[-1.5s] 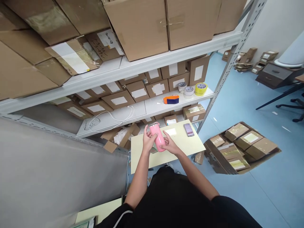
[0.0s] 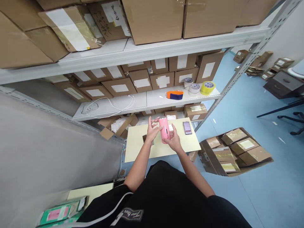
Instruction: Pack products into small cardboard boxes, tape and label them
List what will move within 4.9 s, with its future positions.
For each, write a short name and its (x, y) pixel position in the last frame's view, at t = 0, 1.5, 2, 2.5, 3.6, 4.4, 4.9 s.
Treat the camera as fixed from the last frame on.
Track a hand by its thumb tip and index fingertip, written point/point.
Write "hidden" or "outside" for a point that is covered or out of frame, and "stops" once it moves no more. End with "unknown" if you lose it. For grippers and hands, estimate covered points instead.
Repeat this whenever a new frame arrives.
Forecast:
pink bottle: (164, 129) (162, 140) hidden hidden hidden hidden hidden
green product box with white lid: (146, 139) (160, 141) (162, 139) (161, 140) (163, 141) (131, 134) (128, 133)
left hand: (163, 126)/(152, 116) (165, 145)/(161, 138) (160, 136)/(160, 136) (160, 141)/(160, 135) (162, 141)/(159, 136) unknown
right hand: (163, 139)/(172, 124) (165, 136)/(163, 140) (162, 143)/(162, 139) (163, 141)/(164, 138) (165, 141)/(166, 139) (131, 134)/(133, 132) (146, 129)/(148, 125)

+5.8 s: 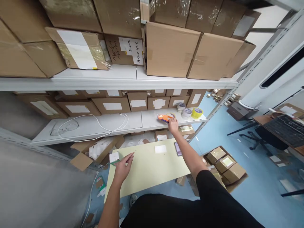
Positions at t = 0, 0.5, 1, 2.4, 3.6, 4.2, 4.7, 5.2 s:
orange and blue tape dispenser: (166, 118) (170, 159) (183, 166) hidden hidden (179, 166) stops
left hand: (132, 158)/(134, 154) (148, 169)/(149, 164) (147, 185)/(148, 178) unknown
right hand: (168, 123)/(166, 121) (172, 164)/(174, 163) (171, 167)/(172, 164) unknown

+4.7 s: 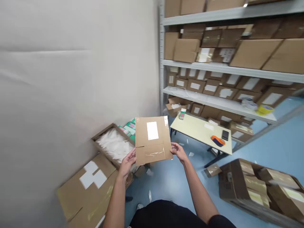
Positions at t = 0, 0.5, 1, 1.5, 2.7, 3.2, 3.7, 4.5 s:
small brown cardboard shipping box: (153, 139) (190, 128) (192, 114) (199, 112) (202, 114) (199, 112) (198, 113) (198, 115)
left hand: (137, 158)/(136, 149) (174, 135)/(173, 129) (180, 117)/(180, 116) (189, 114)/(188, 113) (197, 109)/(194, 108) (193, 112)/(192, 110) (194, 114)/(192, 112) (192, 114)/(191, 115)
right hand: (170, 150)/(170, 144) (200, 144)/(201, 141) (200, 130)/(202, 128) (206, 127)/(206, 125) (208, 123)/(207, 123) (203, 118)/(206, 117) (201, 120)/(203, 119) (202, 121)/(206, 120)

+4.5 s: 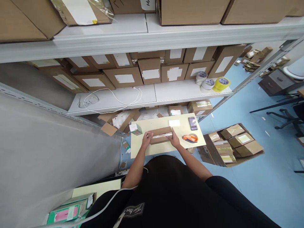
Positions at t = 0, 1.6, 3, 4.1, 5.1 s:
orange and blue tape dispenser: (190, 138) (189, 137) (186, 132) (175, 138) (173, 141)
small brown cardboard shipping box: (161, 135) (159, 139) (168, 137) (165, 140) (164, 140)
left hand: (152, 134)/(151, 133) (153, 136)/(147, 132) (162, 132)/(157, 126) (163, 133)/(160, 127) (167, 132)/(168, 138)
right hand: (168, 136)/(172, 129) (190, 141)/(190, 138) (184, 135)/(187, 131) (172, 141)/(174, 139) (170, 145)/(172, 142)

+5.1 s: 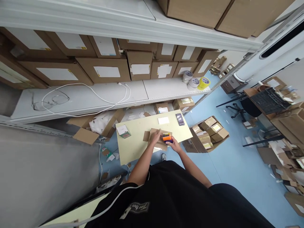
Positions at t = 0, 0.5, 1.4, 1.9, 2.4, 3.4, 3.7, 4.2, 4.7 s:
orange and blue tape dispenser: (167, 138) (168, 139) (161, 137) (160, 137) (159, 136) (159, 135) (159, 135) (175, 138) (184, 140)
left hand: (160, 130)/(162, 136) (163, 127)/(163, 128) (147, 131)/(147, 132) unknown
right hand: (166, 142)/(167, 139) (166, 143)/(168, 141) (161, 139)/(163, 135) (160, 137)/(161, 135) (160, 136)/(161, 135) (159, 134)/(161, 135) (159, 134)/(161, 135) (173, 137)/(179, 139) (182, 138)/(188, 140)

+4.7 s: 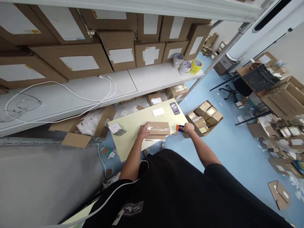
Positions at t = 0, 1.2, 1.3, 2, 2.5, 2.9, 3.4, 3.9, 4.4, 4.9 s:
orange and blue tape dispenser: (181, 129) (175, 120) stops
small brown cardboard shipping box: (157, 130) (156, 131) (156, 130) (151, 124) (148, 129) (153, 124) (153, 124) (153, 127) (157, 134) (153, 161)
left hand: (151, 133)/(148, 123) (152, 129)/(148, 123) (150, 127)/(148, 122) (139, 124)/(134, 122) (143, 136)/(139, 132) (145, 136)/(141, 131) (145, 129)/(147, 130) (152, 135)/(149, 135) (157, 143)/(158, 144) (163, 175)/(164, 174)
right hand: (179, 128)/(184, 128) (165, 130)/(166, 128) (164, 129)/(166, 129) (163, 120)/(165, 122) (158, 130)/(157, 127) (160, 131)/(161, 124) (164, 123)/(162, 120) (161, 133)/(159, 124) (165, 135)/(164, 131) (155, 151)/(147, 146)

